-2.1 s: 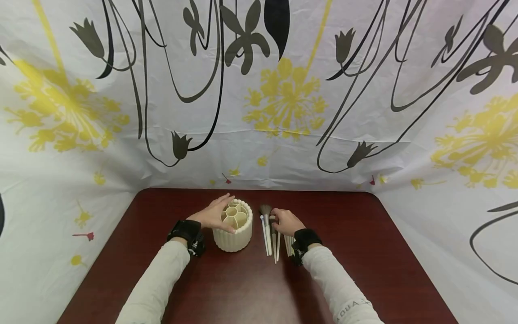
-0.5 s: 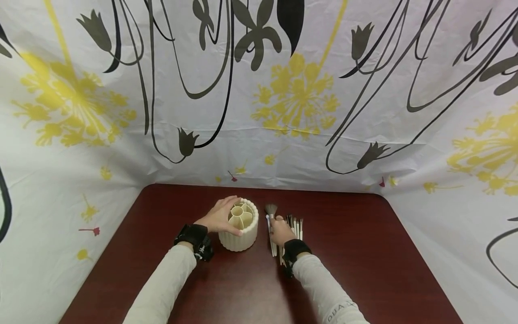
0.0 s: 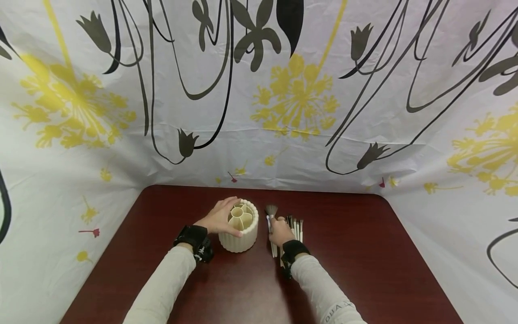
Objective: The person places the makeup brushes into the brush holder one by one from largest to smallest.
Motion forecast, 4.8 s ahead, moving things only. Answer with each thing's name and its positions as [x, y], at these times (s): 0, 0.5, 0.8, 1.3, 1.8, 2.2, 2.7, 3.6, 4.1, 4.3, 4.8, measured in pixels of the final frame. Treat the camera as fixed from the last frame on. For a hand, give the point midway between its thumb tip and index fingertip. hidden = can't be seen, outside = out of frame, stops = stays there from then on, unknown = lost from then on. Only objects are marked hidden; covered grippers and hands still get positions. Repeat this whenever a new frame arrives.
large fluffy powder brush: [273, 229] [273, 228] [274, 227] [276, 216] [276, 208] [273, 202] [264, 198] [251, 197] [249, 206] stops
right hand: [274, 229] [275, 230] [276, 228] [281, 219] [281, 209] [278, 206] [269, 202] [257, 205] [253, 212] stops

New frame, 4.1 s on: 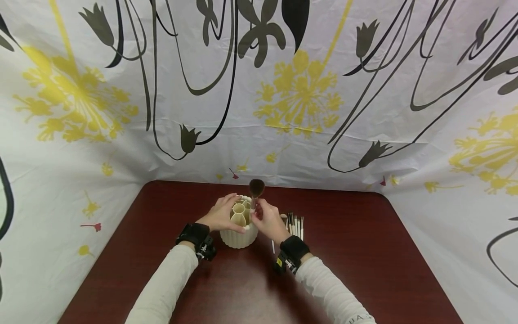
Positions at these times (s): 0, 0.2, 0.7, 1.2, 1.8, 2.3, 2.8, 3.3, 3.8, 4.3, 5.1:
medium tan-tipped foundation brush: [283, 225] [283, 225] [283, 225] [283, 225] [283, 225] [283, 225] [283, 225] [286, 236] [290, 237] [288, 235] [287, 233]
right hand: [255, 209] [256, 211] [255, 213] [255, 214] [259, 214] [279, 213] [289, 226] [285, 236] stops

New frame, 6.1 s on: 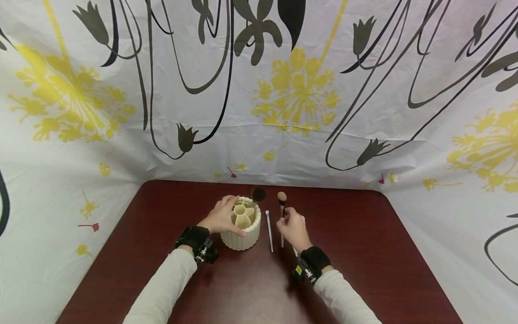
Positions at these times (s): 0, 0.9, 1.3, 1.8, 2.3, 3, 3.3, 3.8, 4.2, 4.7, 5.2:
medium tan-tipped foundation brush: [282, 218] [281, 210] [278, 207] [273, 207] [268, 209] [265, 213] [263, 213] [260, 213] [256, 215] stops
right hand: [286, 216] [284, 212] [278, 206] [273, 207] [269, 209] [266, 213] [264, 215] [262, 217] [262, 217] [269, 222] [288, 228]

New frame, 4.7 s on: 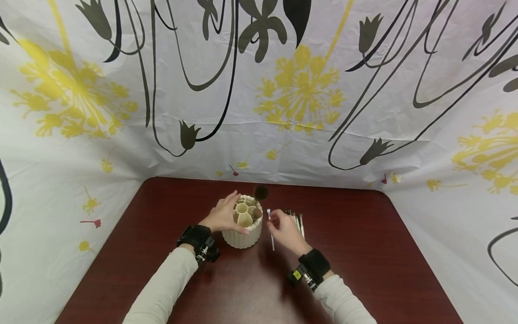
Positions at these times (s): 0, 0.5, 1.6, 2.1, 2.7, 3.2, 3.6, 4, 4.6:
small flat dark-bristled brush: hidden hidden [300, 230] [299, 229] [299, 229] [299, 222] [290, 215] [287, 213] [284, 210]
right hand: [272, 221] [290, 227] [299, 232] [300, 229] [300, 229] [303, 227] [294, 216] [290, 214] [287, 211]

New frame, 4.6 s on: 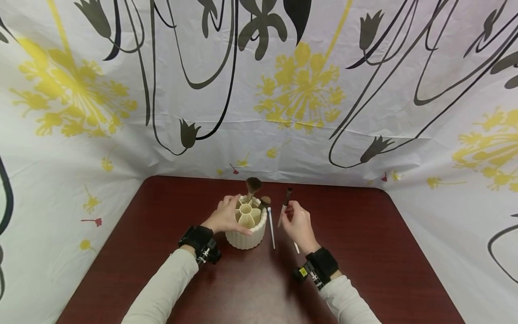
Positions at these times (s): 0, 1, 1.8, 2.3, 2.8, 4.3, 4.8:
small flat dark-bristled brush: [284, 208] [279, 204] [272, 203] [270, 206] [268, 209] [263, 216] [260, 212]
right hand: [287, 209] [282, 208] [275, 206] [273, 209] [270, 213] [269, 216] [279, 213]

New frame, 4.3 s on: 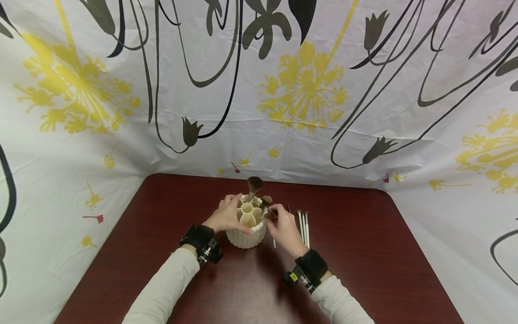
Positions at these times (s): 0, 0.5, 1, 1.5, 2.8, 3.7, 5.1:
right hand: [271, 215] [281, 213] [298, 216] [298, 231] [295, 236] [301, 230] [307, 230]

